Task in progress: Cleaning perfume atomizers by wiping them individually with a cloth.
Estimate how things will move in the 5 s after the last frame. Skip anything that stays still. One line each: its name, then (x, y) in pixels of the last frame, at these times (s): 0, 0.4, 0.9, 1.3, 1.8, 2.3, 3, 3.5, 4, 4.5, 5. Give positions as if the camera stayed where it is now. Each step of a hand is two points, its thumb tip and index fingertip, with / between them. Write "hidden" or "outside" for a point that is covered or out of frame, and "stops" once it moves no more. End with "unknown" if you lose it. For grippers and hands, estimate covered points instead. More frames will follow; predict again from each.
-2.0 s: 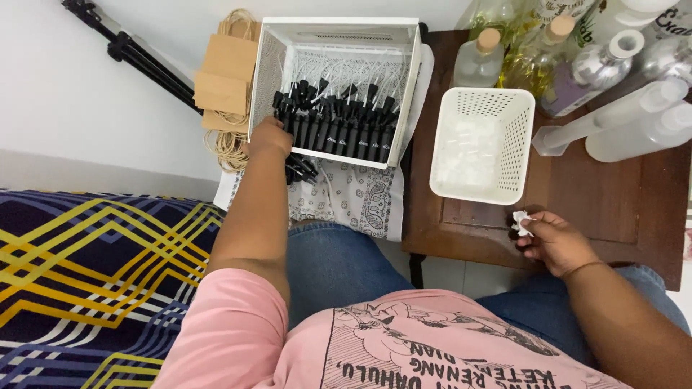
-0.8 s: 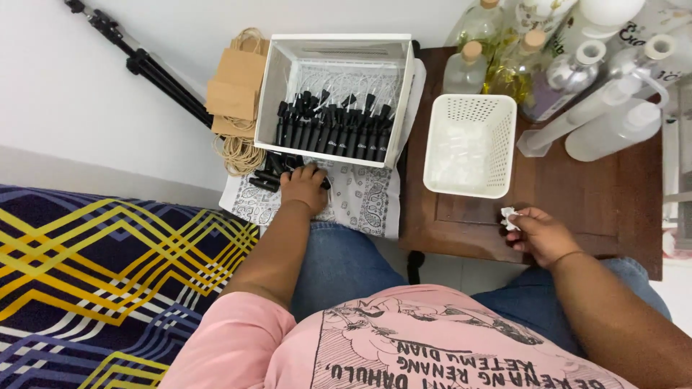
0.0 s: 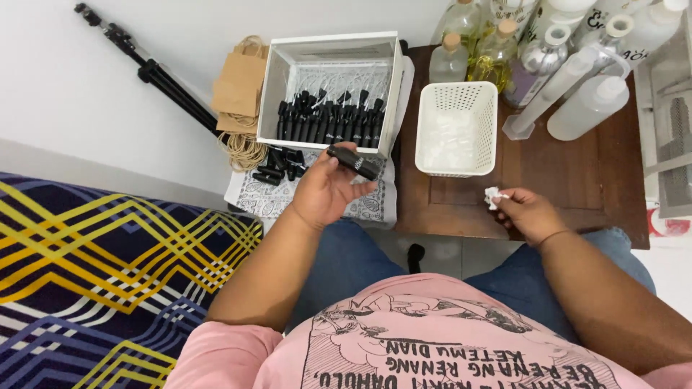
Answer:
crumpled white wipe: (493, 198) (494, 207) (402, 277) (396, 292) (404, 288) (427, 269) (420, 274) (420, 277) (423, 269) (418, 291) (419, 286)
black atomizer bottle: (354, 162) (374, 233) (402, 264) (406, 260) (411, 260) (415, 264) (413, 264) (413, 265) (420, 256) stops
left hand: (339, 162)/(354, 148) (355, 216)/(378, 193) (388, 257)/(404, 238) (395, 257)/(405, 237) (400, 255)/(408, 237) (402, 254)/(414, 236) (402, 267)/(418, 240) (401, 266)/(417, 238) (406, 271)/(416, 245) (404, 268)/(414, 241) (403, 264)/(414, 234)
right hand: (491, 198)/(493, 200) (502, 214)/(502, 203) (411, 281)/(408, 277) (411, 296)/(409, 290) (422, 289)/(417, 285) (434, 269)/(431, 261) (424, 275)/(424, 266) (426, 281)/(425, 271) (429, 275)/(426, 265) (425, 289)/(425, 290) (421, 289)/(424, 281)

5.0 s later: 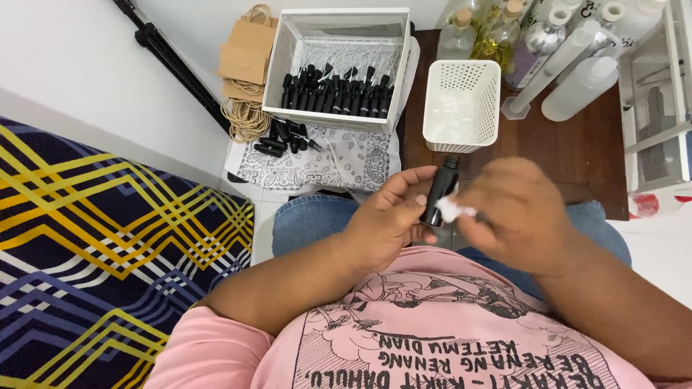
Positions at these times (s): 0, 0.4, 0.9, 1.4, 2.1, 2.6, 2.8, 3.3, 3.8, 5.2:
crumpled white wipe: (451, 210) (461, 198) (440, 228) (460, 191) (459, 202) (451, 221) (436, 234) (449, 207) (450, 216) (497, 179)
black atomizer bottle: (441, 191) (445, 194) (439, 193) (443, 200) (445, 201) (443, 199) (437, 192) (439, 198) (441, 200) (283, 89)
left hand: (429, 200)/(438, 176) (433, 214)/(436, 176) (429, 209)/(435, 177) (432, 217)/(440, 182) (431, 221)/(440, 182) (435, 228)/(435, 187) (428, 216)/(426, 180) (431, 223)/(429, 185) (433, 226)/(432, 188) (284, 101)/(283, 98)
right hand: (453, 212)/(456, 205) (464, 197)/(465, 196) (450, 230)/(448, 219) (468, 190)/(468, 185) (466, 201)/(469, 199) (461, 216)/(461, 218) (447, 235)/(448, 227) (460, 205)/(459, 197) (460, 215)/(457, 210) (497, 184)/(498, 187)

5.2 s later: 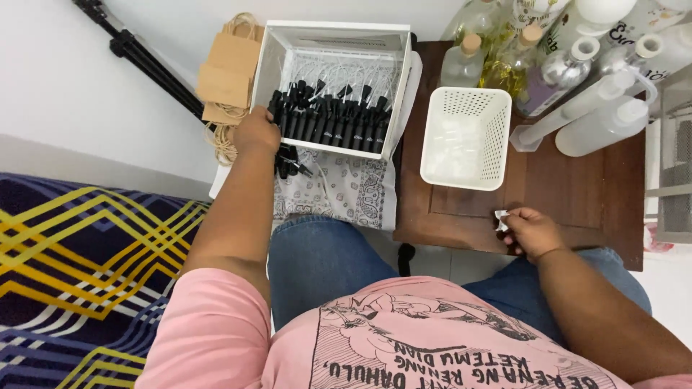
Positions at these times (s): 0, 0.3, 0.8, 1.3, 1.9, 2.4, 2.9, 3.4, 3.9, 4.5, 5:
crumpled white wipe: (502, 220) (502, 220) (502, 220) (503, 220) (503, 220) (502, 220) (500, 217) (506, 204) stops
black spray pump with dip tube: (299, 169) (299, 169) (299, 169) (299, 169) (299, 169) (307, 173) (314, 159) (367, 208) (421, 260) (423, 259) (353, 203)
small clear plastic cap: (308, 174) (308, 174) (308, 174) (308, 174) (308, 174) (314, 177) (320, 151) (376, 205) (431, 261) (497, 234) (544, 215)
left hand: (271, 125)/(270, 121) (267, 128)/(269, 127) (265, 125)/(268, 123) (270, 125)/(277, 113) (272, 146)/(276, 146) (299, 179)/(306, 168) (318, 164)/(316, 149) (377, 218)/(374, 197) (433, 277)/(432, 257) (421, 264)/(420, 272) (360, 203)/(357, 205)
right hand: (502, 219)/(503, 222) (503, 219)/(504, 222) (504, 219)/(504, 222) (504, 219)/(506, 222) (508, 218)/(504, 221) (507, 215)/(503, 218) (505, 212)/(503, 215) (518, 204)/(526, 197) (433, 257)/(435, 264) (431, 244)/(446, 256) (540, 211)/(550, 206)

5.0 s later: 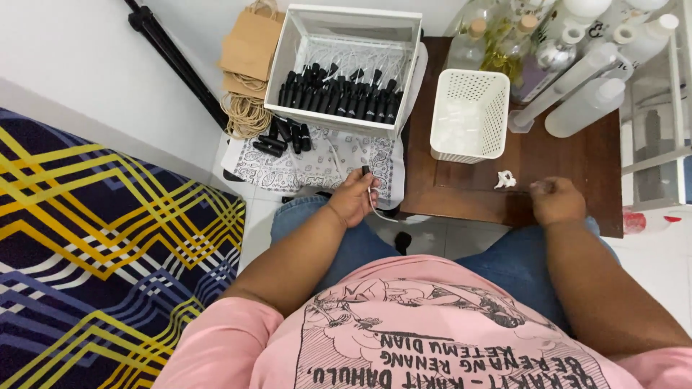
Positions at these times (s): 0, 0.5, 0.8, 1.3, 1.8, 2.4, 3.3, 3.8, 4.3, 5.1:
black spray pump with dip tube: (365, 173) (359, 171) (354, 170) (334, 168) (328, 168) (331, 170) (336, 169) (341, 166) (348, 164) (367, 164)
left hand: (372, 173)/(368, 177) (358, 174)/(367, 165) (357, 163)/(356, 170) (328, 157)/(339, 165) (324, 159)/(331, 167) (329, 163)/(332, 168) (336, 163)/(337, 165) (334, 156)/(342, 164) (346, 159)/(348, 162) (364, 161)/(364, 164)
right hand: (533, 185)/(542, 183) (535, 186)/(541, 187) (537, 188)/(543, 191) (530, 189)/(535, 184) (520, 190)/(531, 180) (518, 191)/(527, 183) (517, 191)/(531, 186) (518, 191)/(532, 188) (521, 189)/(534, 187) (497, 193)/(503, 178)

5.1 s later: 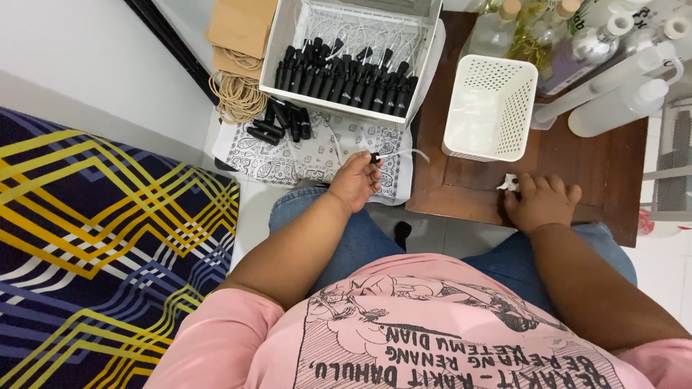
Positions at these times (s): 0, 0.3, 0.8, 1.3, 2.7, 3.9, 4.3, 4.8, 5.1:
crumpled white wipe: (508, 183) (504, 186) (495, 177) (449, 202) (477, 190) (507, 192) stops
black spray pump with dip tube: (373, 158) (378, 158) (396, 173) (432, 204) (441, 218) (358, 154) (350, 157) (342, 158) (354, 172)
left hand: (370, 154)/(369, 157) (373, 155)/(378, 151) (394, 164)/(396, 159) (433, 201)/(433, 196) (446, 218)/(443, 212) (337, 155)/(367, 142) (369, 160)/(366, 143) (330, 163)/(357, 151) (355, 182)/(367, 172)
right hand: (510, 193)/(517, 177) (507, 194)/(504, 180) (496, 178)/(499, 166) (443, 203)/(443, 192) (481, 181)/(480, 180) (511, 187)/(511, 189) stops

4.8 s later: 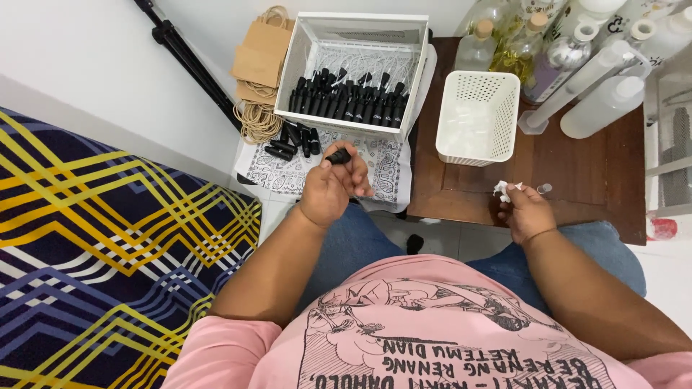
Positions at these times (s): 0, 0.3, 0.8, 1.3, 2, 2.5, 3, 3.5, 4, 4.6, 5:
crumpled white wipe: (505, 190) (503, 190) (502, 192) (501, 191) (495, 191) (492, 194) (492, 194) (491, 196) (503, 183) hidden hidden
black spray pump with dip tube: (338, 157) (349, 168) (354, 173) (351, 166) (349, 144) (359, 128) (386, 79) hidden hidden hidden hidden
left hand: (328, 161)/(352, 152) (349, 176)/(362, 170) (360, 184)/(365, 174) (354, 175)/(360, 169) (351, 152)/(358, 150) (364, 135)/(369, 127) (388, 87)/(388, 72) (372, 121)/(371, 119) (373, 178)/(377, 179) (362, 176)/(372, 175) (364, 175)/(374, 175)
right hand: (508, 185)/(509, 188) (507, 185)/(508, 188) (505, 186)/(506, 189) (504, 186)/(504, 189) (497, 185)/(497, 188) (494, 187)/(493, 190) (493, 188)/(493, 191) (492, 189)/(491, 190) (510, 180)/(509, 175) (557, 173)/(553, 180) (537, 183)/(552, 184)

